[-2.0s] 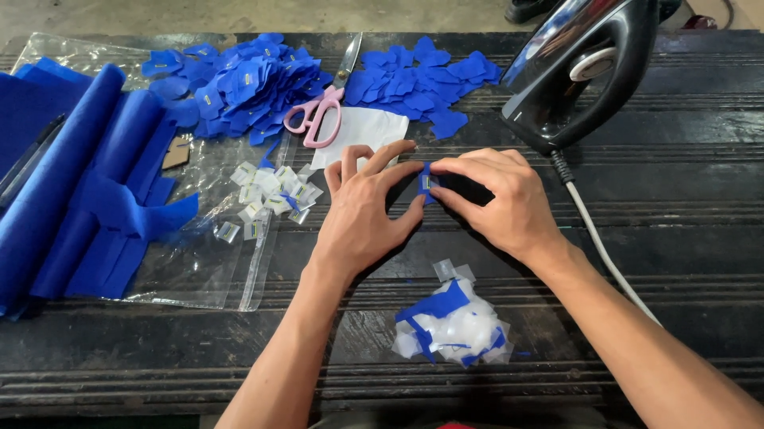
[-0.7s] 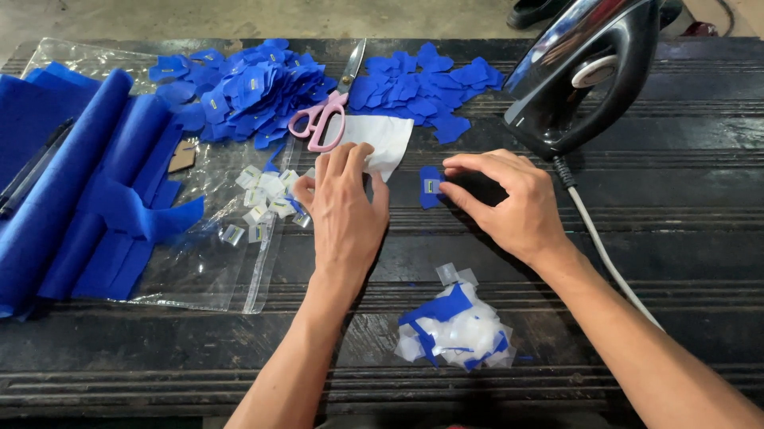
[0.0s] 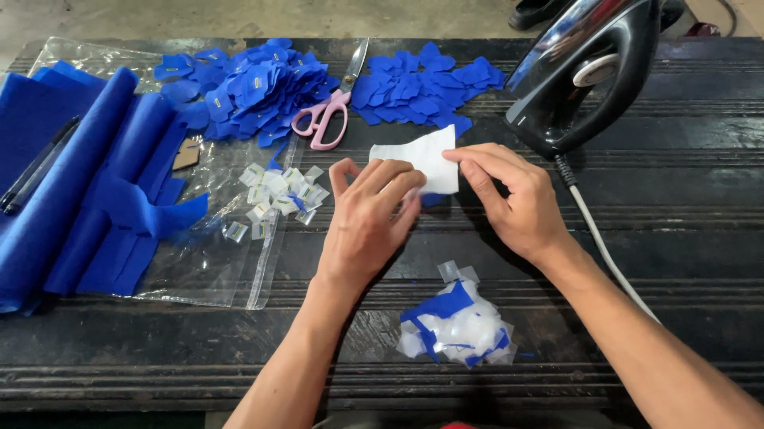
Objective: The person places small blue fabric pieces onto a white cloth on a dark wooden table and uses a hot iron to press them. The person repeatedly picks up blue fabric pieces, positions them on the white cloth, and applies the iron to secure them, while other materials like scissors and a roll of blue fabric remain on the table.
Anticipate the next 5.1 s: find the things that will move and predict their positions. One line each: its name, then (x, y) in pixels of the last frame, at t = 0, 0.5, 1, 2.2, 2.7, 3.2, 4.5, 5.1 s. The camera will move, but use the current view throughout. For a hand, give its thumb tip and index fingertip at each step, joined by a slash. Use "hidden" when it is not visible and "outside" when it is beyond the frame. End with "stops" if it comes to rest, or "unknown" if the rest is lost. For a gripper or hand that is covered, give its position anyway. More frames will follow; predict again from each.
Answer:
black and chrome iron: (585, 72) (585, 72) (585, 72) (585, 57) (539, 61) (535, 178) (541, 203) (537, 201)
white cloth square: (418, 164) (433, 182) (430, 193) stops
left hand: (420, 190)/(425, 183) (394, 179)/(388, 172) stops
right hand: (463, 159)/(443, 152) (478, 167)/(466, 166) (462, 179)/(465, 163) (599, 91)/(608, 91) (570, 37)/(586, 53) (511, 103)/(556, 138) (513, 155)/(568, 158) (509, 155)/(562, 150)

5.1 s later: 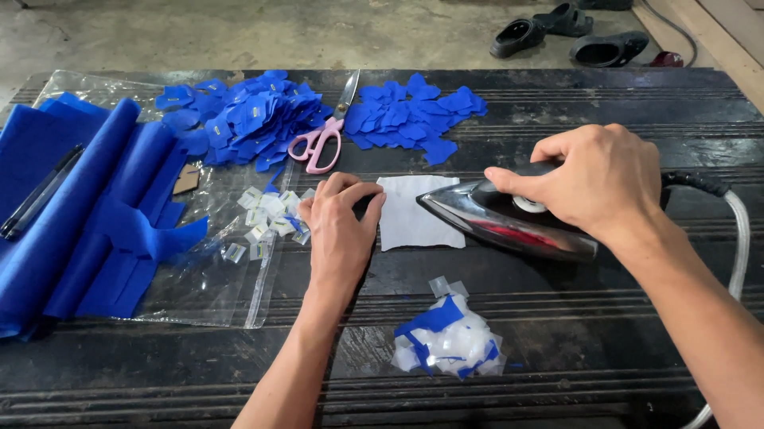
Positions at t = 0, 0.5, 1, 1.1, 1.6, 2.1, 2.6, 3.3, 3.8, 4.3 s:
black and chrome iron: (516, 217) (520, 218) (517, 221) (516, 216) (514, 215) (538, 156) (546, 81) (540, 95) stops
left hand: (382, 199)/(383, 192) (383, 198)/(384, 192) (383, 198)/(384, 193) (382, 197)/(383, 192) (383, 198)/(384, 192) (382, 198)/(382, 193) (381, 196)/(382, 193) (381, 198)/(383, 194) (440, 228)/(418, 191) (436, 239)/(420, 202)
right hand: (489, 176)/(537, 171) (492, 178)/(537, 171) (490, 178)/(536, 174) (493, 173)/(538, 166) (490, 172)/(534, 175) (548, 87)/(567, 113) (594, 47)/(579, 75) (575, 88)/(564, 100) (555, 151)/(579, 151) (454, 197)/(457, 191)

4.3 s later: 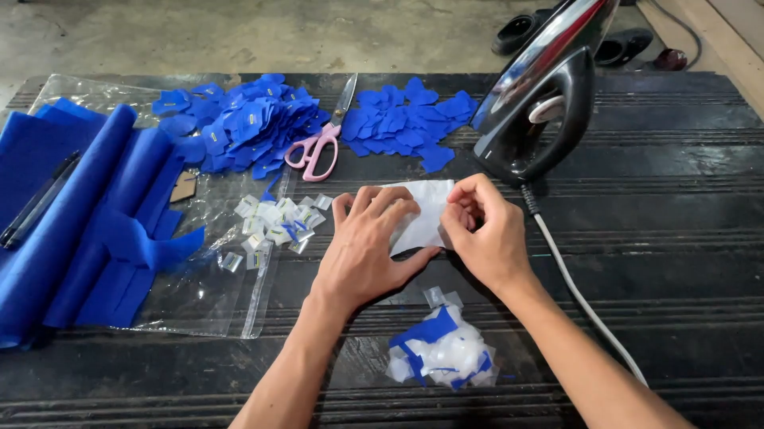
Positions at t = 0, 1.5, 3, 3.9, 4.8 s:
white cloth square: (420, 214) (416, 195) (365, 170) stops
small blue fabric piece: hidden (421, 221) (415, 214) (417, 204) (417, 206)
left hand: (432, 252)/(417, 215) (412, 211)/(412, 218) (408, 216)/(405, 199) (412, 216)/(410, 202) (414, 219)/(412, 205)
right hand: (451, 209)/(453, 204) (440, 217)/(429, 215) (422, 219)/(428, 216) stops

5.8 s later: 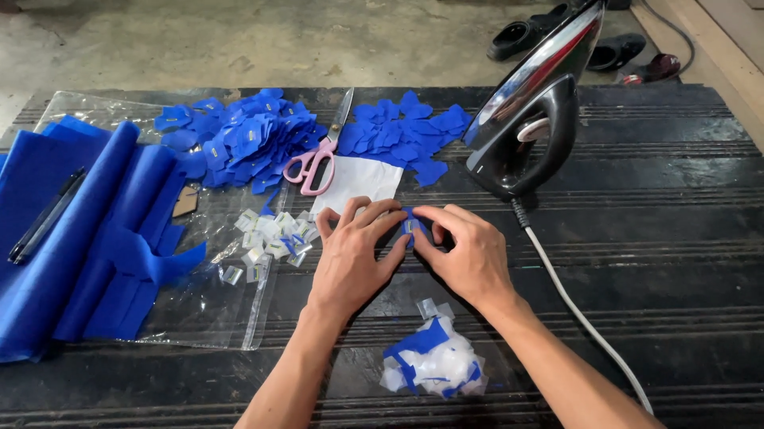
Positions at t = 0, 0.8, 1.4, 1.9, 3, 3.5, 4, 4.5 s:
left hand: (405, 238)/(405, 217) (403, 239)/(406, 220) (403, 241)/(406, 220) (403, 245)/(404, 220) (397, 230)/(402, 220) (393, 229)/(400, 202) (407, 231)/(396, 191) (403, 227)/(394, 196)
right hand: (411, 229)/(417, 218) (413, 231)/(413, 217) (413, 230)/(415, 219) (420, 231)/(425, 229) (422, 218)/(427, 195) (411, 215)/(416, 190) (406, 223)/(417, 194) (407, 223)/(412, 209)

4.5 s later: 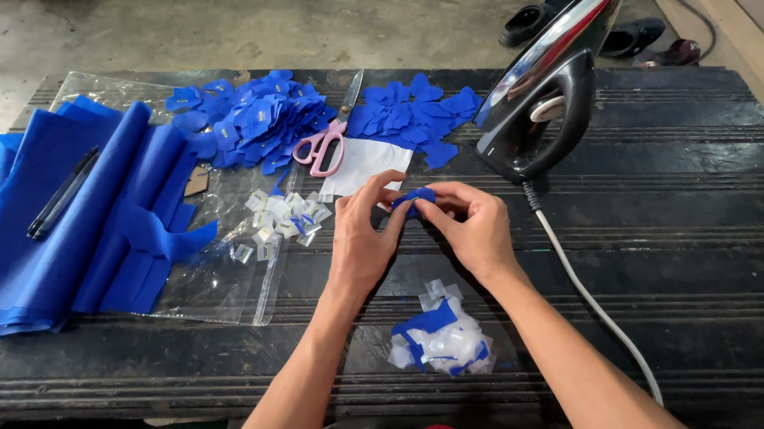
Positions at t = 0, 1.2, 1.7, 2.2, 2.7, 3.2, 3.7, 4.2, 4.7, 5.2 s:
small blue fabric piece: (439, 154) (439, 154) (439, 154) (439, 154) (439, 154) (437, 167) (429, 202) (421, 204) stops
left hand: (413, 207)/(405, 174) (412, 206)/(402, 176) (406, 197)/(401, 180) (259, 110)/(251, 112) (396, 193)/(396, 191) (393, 206)/(405, 189) (399, 217)/(422, 219) (406, 224)/(430, 229) (332, 206)/(315, 172) (324, 204)/(301, 177)
right hand: (418, 204)/(422, 189) (417, 202)/(418, 207) (424, 194)/(416, 208) (436, 184)/(418, 202) (430, 189)/(420, 203) (427, 201)/(425, 179) (456, 205)/(442, 202) (442, 213)/(416, 193) (448, 203)/(422, 187) (405, 234)/(390, 208)

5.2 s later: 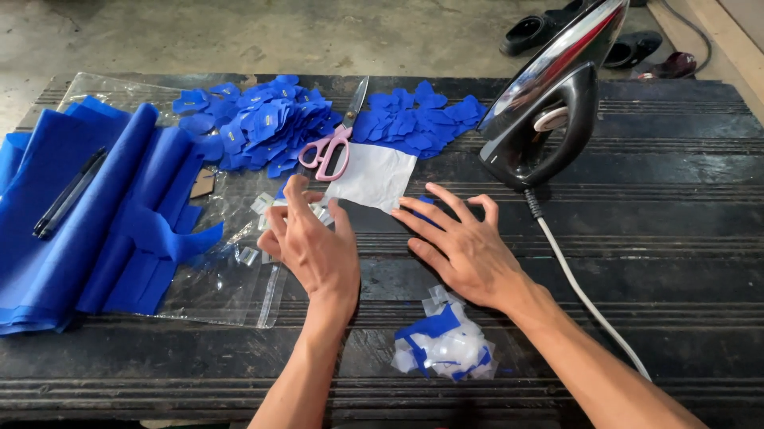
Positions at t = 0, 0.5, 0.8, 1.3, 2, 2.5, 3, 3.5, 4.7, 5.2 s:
small clear transfer label: hidden hidden hidden (403, 204) (422, 216) (422, 221) (433, 207) (419, 213) stops
left hand: (329, 208)/(307, 181) (332, 207)/(306, 183) (333, 194)/(320, 178) (399, 203)/(377, 183) (416, 211)/(394, 193) (418, 216)/(401, 204) (407, 213)/(410, 200) (418, 223)/(413, 207) stops
right hand: (410, 240)/(395, 214) (413, 239)/(396, 214) (415, 235)/(395, 212) (427, 225)/(431, 214) (420, 229)/(432, 220) (420, 226)/(426, 222) (433, 214)/(437, 208) (426, 218)/(425, 213) (425, 218)/(422, 196) (426, 221)/(425, 195)

